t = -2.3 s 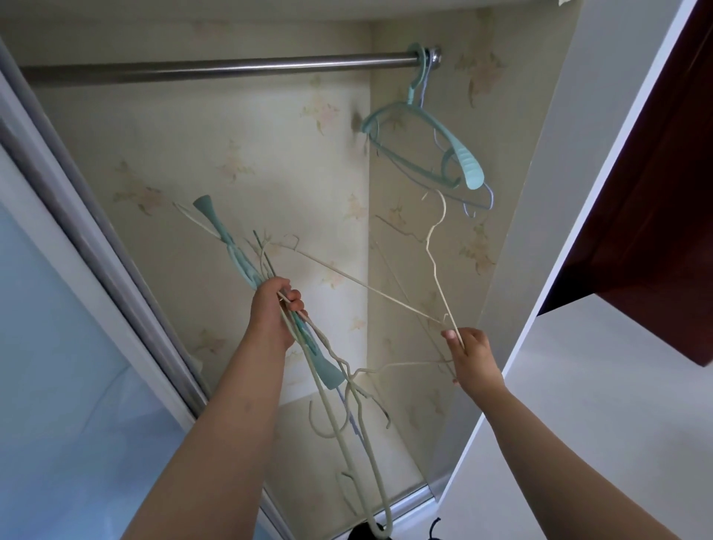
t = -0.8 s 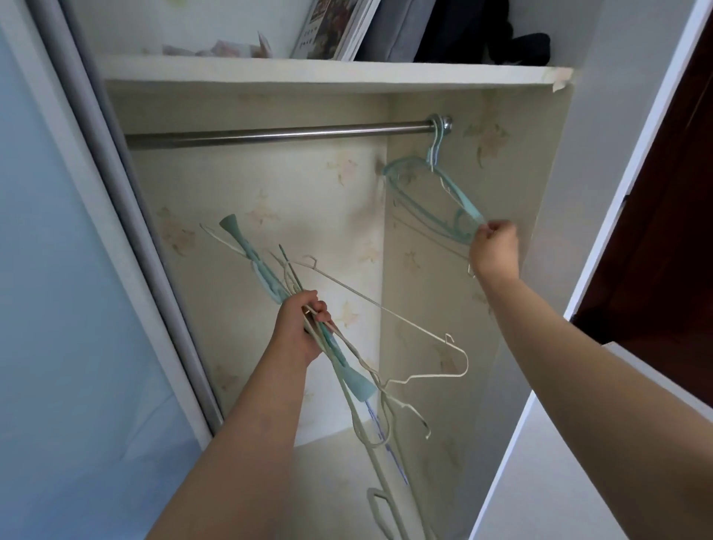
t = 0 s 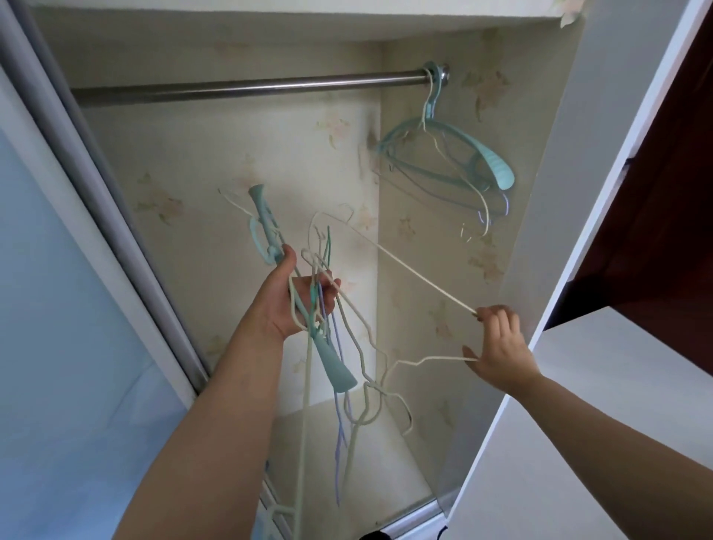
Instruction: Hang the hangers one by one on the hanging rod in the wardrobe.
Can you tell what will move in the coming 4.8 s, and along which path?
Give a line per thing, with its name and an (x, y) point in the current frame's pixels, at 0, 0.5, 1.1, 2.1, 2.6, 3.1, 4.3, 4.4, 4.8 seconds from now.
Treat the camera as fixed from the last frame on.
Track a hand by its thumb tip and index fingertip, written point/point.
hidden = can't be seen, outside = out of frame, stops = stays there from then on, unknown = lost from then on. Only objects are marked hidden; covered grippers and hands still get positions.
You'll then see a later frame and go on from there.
white wire hanger: (401, 306) (399, 329) (389, 267) (437, 183) stops
white wire hanger: (317, 423) (265, 443) (313, 418) (358, 404) (385, 398) (387, 371) (414, 366) (419, 357) (398, 286)
pale blue wire hanger: (338, 406) (321, 379) (331, 395) (361, 371) (352, 393) hidden (310, 413) (308, 411) (319, 408)
green wire hanger: (326, 273) (319, 301) (313, 280) (315, 253) (348, 267) (356, 328) (305, 323) (303, 322) (294, 307)
white wire hanger: (292, 262) (285, 268) (286, 258) (281, 232) (312, 236) (293, 280) (290, 279) (287, 277) (278, 279)
teal plastic hanger: (299, 289) (284, 301) (283, 283) (281, 272) (302, 274) (300, 311) (295, 279) (293, 280) (283, 287)
left hand: (296, 243)/(330, 273) (305, 272)/(314, 288) (305, 264)/(312, 279) (321, 265)/(325, 253) (358, 304)/(363, 277) (341, 297)/(345, 297) (320, 313)/(320, 311) (319, 315)/(321, 310) (315, 316)/(317, 307)
right hand: (467, 354)/(479, 318) (498, 370)/(479, 324) (414, 317)/(416, 328) (449, 226)/(464, 240) (328, 281)/(346, 273) (326, 270)/(337, 286) (456, 329)/(455, 317) (466, 320)/(463, 322) (459, 362)/(447, 348)

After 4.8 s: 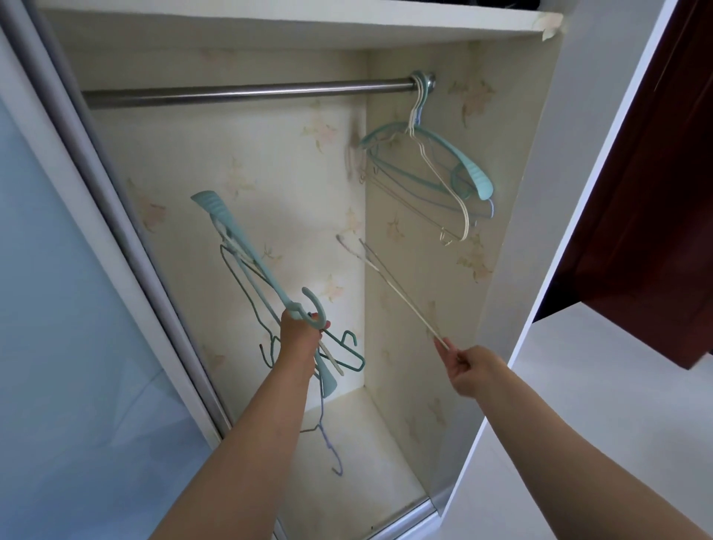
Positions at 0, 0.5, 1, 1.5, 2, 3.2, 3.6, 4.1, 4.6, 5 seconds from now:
white wire hanger: (392, 287) (387, 217) (392, 169) (420, 185) (423, 191) stops
pale blue wire hanger: (320, 412) (328, 386) (351, 398) (352, 416) (403, 388) (492, 508) (432, 370) (372, 233) (421, 174) (424, 183)
green wire hanger: (290, 312) (309, 302) (307, 284) (310, 280) (327, 318) (343, 389) (324, 346) (309, 317) (308, 276) (348, 279)
white wire hanger: (273, 284) (272, 268) (266, 257) (276, 257) (286, 294) (314, 334) (297, 299) (283, 277) (275, 249) (300, 252)
teal plastic hanger: (278, 292) (269, 268) (263, 266) (268, 282) (274, 329) (306, 353) (294, 317) (274, 290) (269, 273) (286, 287)
left hand: (311, 319)/(313, 311) (317, 287)/(310, 282) (306, 270)/(307, 273) (322, 276)/(320, 281) (324, 317)/(326, 308) (346, 366)/(345, 370) (332, 333)/(332, 336) (314, 307)/(314, 309) (317, 281)/(320, 279) (334, 285)/(339, 278)
right hand: (455, 358)/(442, 346) (419, 297)/(416, 288) (414, 214)/(423, 211) (451, 224)/(423, 227) (378, 428)/(393, 367) (412, 404)/(436, 415) (447, 284)/(438, 304) (446, 257)/(444, 272) (439, 213)/(426, 221) (411, 274)/(407, 276)

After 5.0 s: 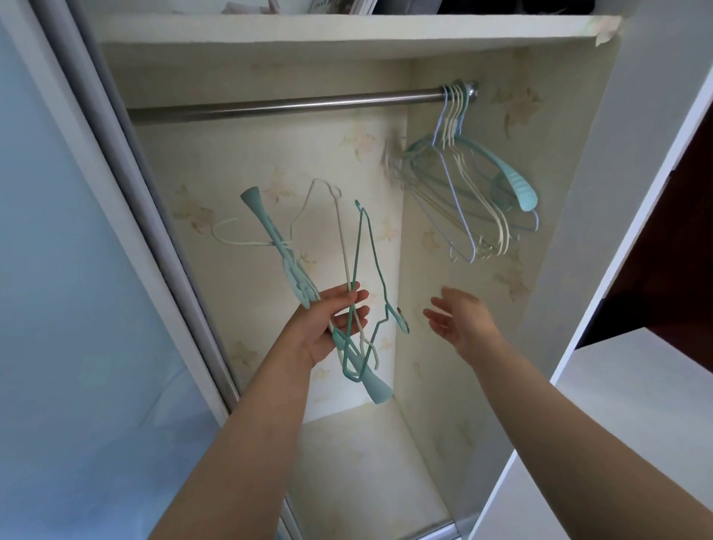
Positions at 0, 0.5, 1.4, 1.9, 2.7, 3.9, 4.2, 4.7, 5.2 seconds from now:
green wire hanger: (370, 292) (362, 290) (374, 323) (398, 247) (444, 178) (449, 176) stops
white wire hanger: (325, 262) (318, 256) (313, 293) (305, 322) (341, 302) (415, 210) (418, 176) (441, 188) (448, 189)
teal plastic hanger: (310, 295) (309, 291) (297, 302) (303, 327) (328, 318) (316, 323) (325, 288) (361, 233) (387, 165)
left hand: (357, 296)/(363, 289) (362, 304)/(361, 291) (327, 294)/(332, 277) (325, 325)/(331, 336) (334, 272)/(346, 279) (314, 295)/(316, 291) (327, 258)/(333, 257) (369, 217)/(375, 213) (394, 158)/(407, 148)
right hand: (439, 289)/(435, 291) (344, 339)/(356, 354) (403, 347)/(413, 357) (434, 279)/(426, 259) (468, 221)/(478, 194) (470, 241)/(443, 257) (455, 184)/(435, 200) (458, 211)/(454, 219) (467, 225)/(482, 219)

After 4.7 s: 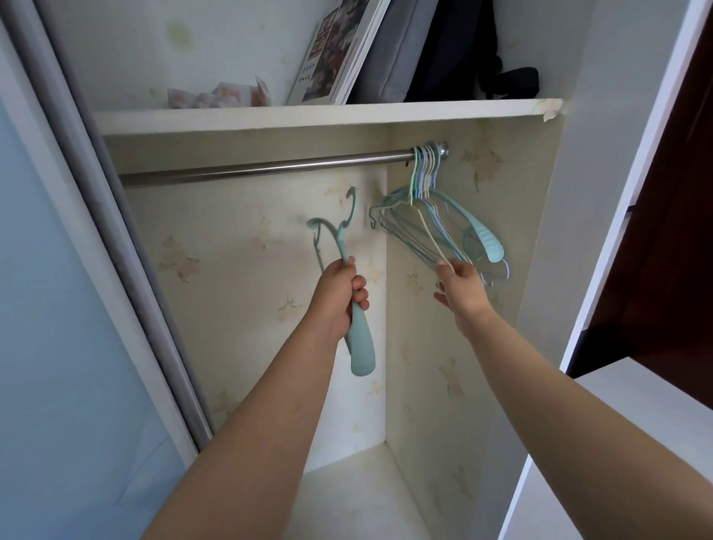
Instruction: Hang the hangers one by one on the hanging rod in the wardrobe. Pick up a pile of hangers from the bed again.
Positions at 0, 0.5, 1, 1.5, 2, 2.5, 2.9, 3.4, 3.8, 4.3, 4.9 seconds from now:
white wire hanger: (421, 236) (428, 237) (439, 248) hidden hidden hidden hidden hidden hidden hidden hidden
teal plastic hanger: (346, 284) (369, 219) (414, 225) (415, 226) hidden hidden hidden hidden hidden hidden hidden
left hand: (354, 268)/(359, 264) (375, 212)/(388, 203) (419, 211)/(423, 211) (530, 304)/(541, 295) outside unknown
right hand: (438, 259)/(434, 267) (447, 273)/(460, 266) (483, 282)/(484, 279) (573, 365)/(558, 365) outside unknown

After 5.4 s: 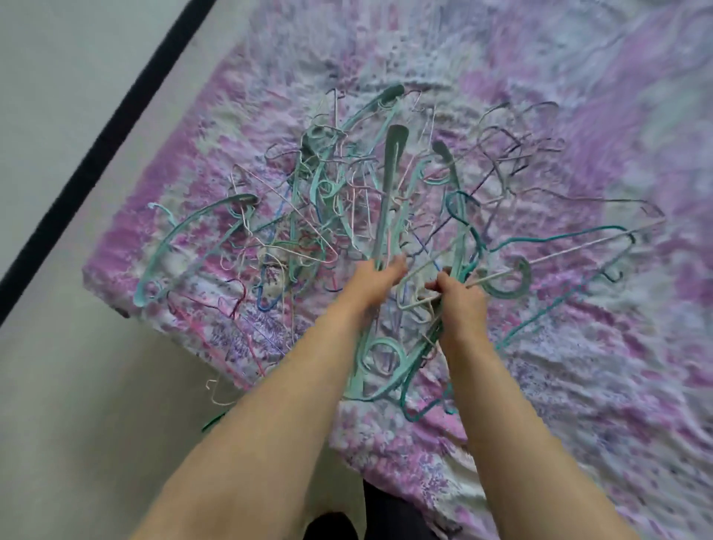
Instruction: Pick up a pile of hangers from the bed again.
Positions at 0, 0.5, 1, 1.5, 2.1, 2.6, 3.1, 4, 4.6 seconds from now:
teal plastic hanger: (446, 273) (430, 247) (344, 268) hidden hidden hidden hidden (158, 403) (238, 270)
left hand: (407, 250)/(401, 264) (373, 168)/(371, 206) (150, 131)/(285, 172) (179, 242)/(247, 232) (143, 318)/(210, 303) (103, 316)/(140, 301) (152, 358)/(210, 362) outside outside
right hand: (436, 278)/(430, 283) (437, 193)/(448, 206) (312, 176)/(340, 208) (105, 335)/(128, 248) (46, 445)/(161, 264) (126, 400)/(158, 346) (117, 438)/(145, 371) (270, 341)/(292, 352) (233, 298)/(271, 271)

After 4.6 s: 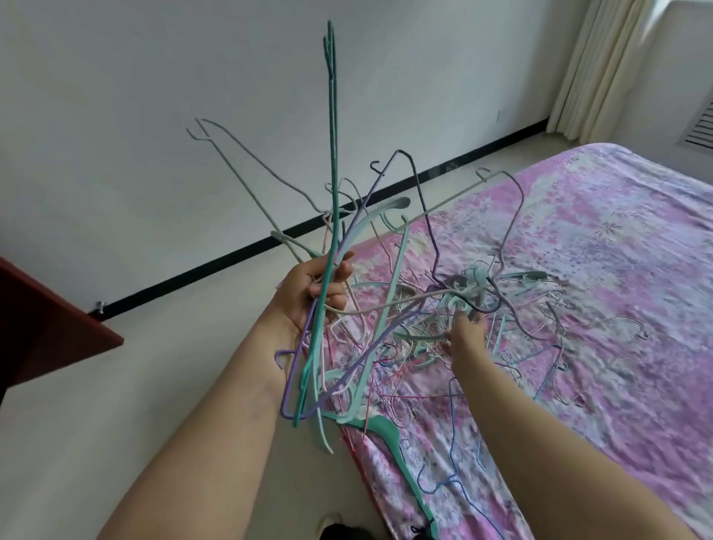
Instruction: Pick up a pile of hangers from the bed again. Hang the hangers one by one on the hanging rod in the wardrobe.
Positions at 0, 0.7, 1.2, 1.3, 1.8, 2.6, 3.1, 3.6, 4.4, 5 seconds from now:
bunch of assorted hangers: (340, 295) (201, 378) outside outside hidden hidden hidden hidden hidden hidden
teal plastic hanger: (451, 306) (341, 341) (203, 443) (193, 508) outside hidden hidden hidden hidden hidden
left hand: (345, 251)/(356, 259) (208, 342)/(208, 358) outside outside unknown
right hand: (452, 314)/(465, 316) (327, 362)/(334, 365) (231, 471)/(220, 474) (221, 524)/(211, 527) outside unknown

